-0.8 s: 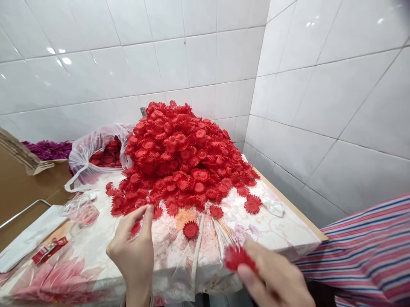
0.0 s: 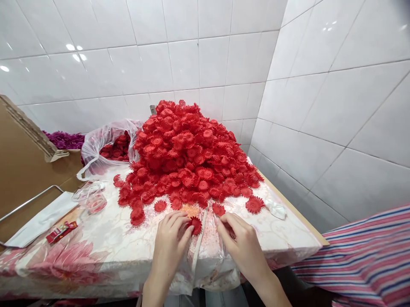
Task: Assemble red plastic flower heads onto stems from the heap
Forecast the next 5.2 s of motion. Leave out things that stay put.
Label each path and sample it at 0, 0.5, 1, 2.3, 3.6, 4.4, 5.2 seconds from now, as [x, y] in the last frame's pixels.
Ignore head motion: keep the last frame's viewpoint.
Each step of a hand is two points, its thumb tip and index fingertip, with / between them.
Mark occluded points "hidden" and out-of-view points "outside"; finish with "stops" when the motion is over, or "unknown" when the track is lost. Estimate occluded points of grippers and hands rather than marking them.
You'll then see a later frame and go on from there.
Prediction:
stack of red plastic flower heads: [195, 226] [205, 228] [212, 239] [218, 221] [214, 233] [215, 232] [212, 220]
left hand: [190, 225]/[193, 224] [203, 241]/[204, 240] [212, 257]/[211, 252] [153, 203]/[152, 199] [217, 247]/[214, 241] [166, 213]/[163, 212] [140, 193]/[131, 182]
right hand: [217, 220]/[220, 233] [206, 233]/[208, 238] [216, 239]/[215, 247] [221, 226]/[225, 233] [215, 241]/[217, 248] [219, 238]/[223, 245] [214, 229]/[217, 238]

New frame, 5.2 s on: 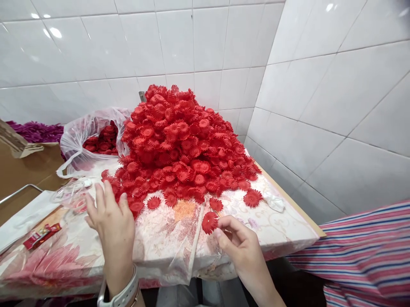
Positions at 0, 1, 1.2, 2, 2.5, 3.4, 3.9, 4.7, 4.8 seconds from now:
stack of red plastic flower heads: [210, 223] [209, 235] [206, 235] [203, 241] [205, 241] [208, 238] [209, 242] [168, 229] [174, 229]
thin red plastic flower layer: hidden hidden hidden hidden hidden hidden hidden [227, 201] [221, 191]
left hand: [128, 192]/[118, 180] [205, 240]/[206, 232] [202, 239]/[202, 230] [201, 245]/[202, 234] [201, 247]/[204, 238] [210, 251]/[203, 252] [207, 243]/[207, 253] [167, 227]/[161, 230] [176, 225]/[170, 230]
right hand: [212, 229]/[215, 237] [213, 235]/[213, 240] [209, 242]/[209, 240] [205, 252]/[207, 247] [202, 254]/[208, 250] [209, 245]/[209, 256] [211, 239]/[213, 250] [233, 207]/[234, 208] [228, 201]/[231, 198]

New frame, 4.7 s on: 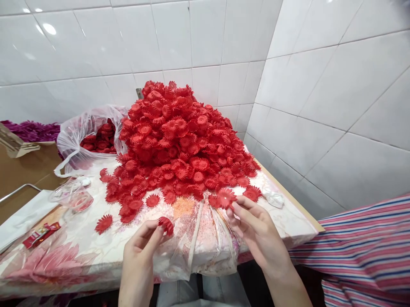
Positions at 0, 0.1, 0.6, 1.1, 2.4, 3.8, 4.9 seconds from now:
stack of red plastic flower heads: [166, 226] [173, 226] [203, 224] [203, 229] [210, 236] [210, 244] [209, 260]
thin red plastic flower layer: [225, 198] [220, 188] hidden hidden hidden hidden hidden
left hand: [165, 224]/[160, 228] [174, 222]/[168, 227] [198, 233]/[197, 232] [199, 241]/[199, 245] [209, 250]/[204, 254] [212, 262]/[207, 253] [202, 251]/[199, 242]
right hand: [231, 203]/[232, 205] [226, 198]/[229, 195] [201, 236]/[199, 239] [203, 243]/[204, 244] [208, 250]/[210, 253] [213, 256]/[210, 267] [219, 253]/[220, 262]

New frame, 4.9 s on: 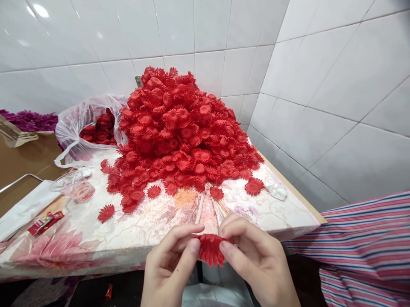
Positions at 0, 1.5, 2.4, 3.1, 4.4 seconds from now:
stack of red plastic flower heads: [211, 249] [203, 237] [208, 228] [210, 238] [220, 230]
left hand: [203, 240]/[201, 232] [213, 246]/[205, 239] [210, 236]/[209, 237] [216, 238]/[214, 242] [211, 235]/[209, 245]
right hand: [220, 243]/[222, 251] [216, 249]/[217, 253] [211, 241]/[210, 247] [216, 237]/[215, 241] [229, 226]/[229, 234]

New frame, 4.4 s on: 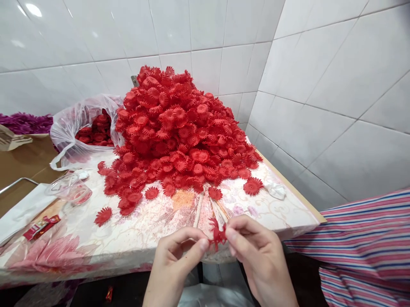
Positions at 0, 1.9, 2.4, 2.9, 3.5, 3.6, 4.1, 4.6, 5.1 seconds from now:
stack of red plastic flower heads: hidden hidden hidden [137, 151] [210, 195] [209, 197] [185, 212] [185, 211] [180, 219]

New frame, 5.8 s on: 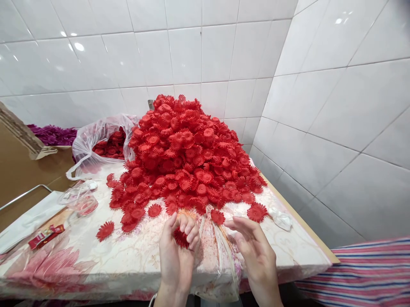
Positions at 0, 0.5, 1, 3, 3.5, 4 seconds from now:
stack of red plastic flower heads: [181, 238] [183, 239] [225, 240] [229, 240] [223, 242] [215, 236]
left hand: [177, 213]/[178, 233] [179, 213]/[178, 234] [220, 222]/[228, 234] unknown
right hand: [237, 231]/[232, 222] [235, 230]/[233, 222] [248, 213]/[224, 200] [235, 210]/[235, 222] [226, 209]/[227, 221] [220, 208]/[218, 214]

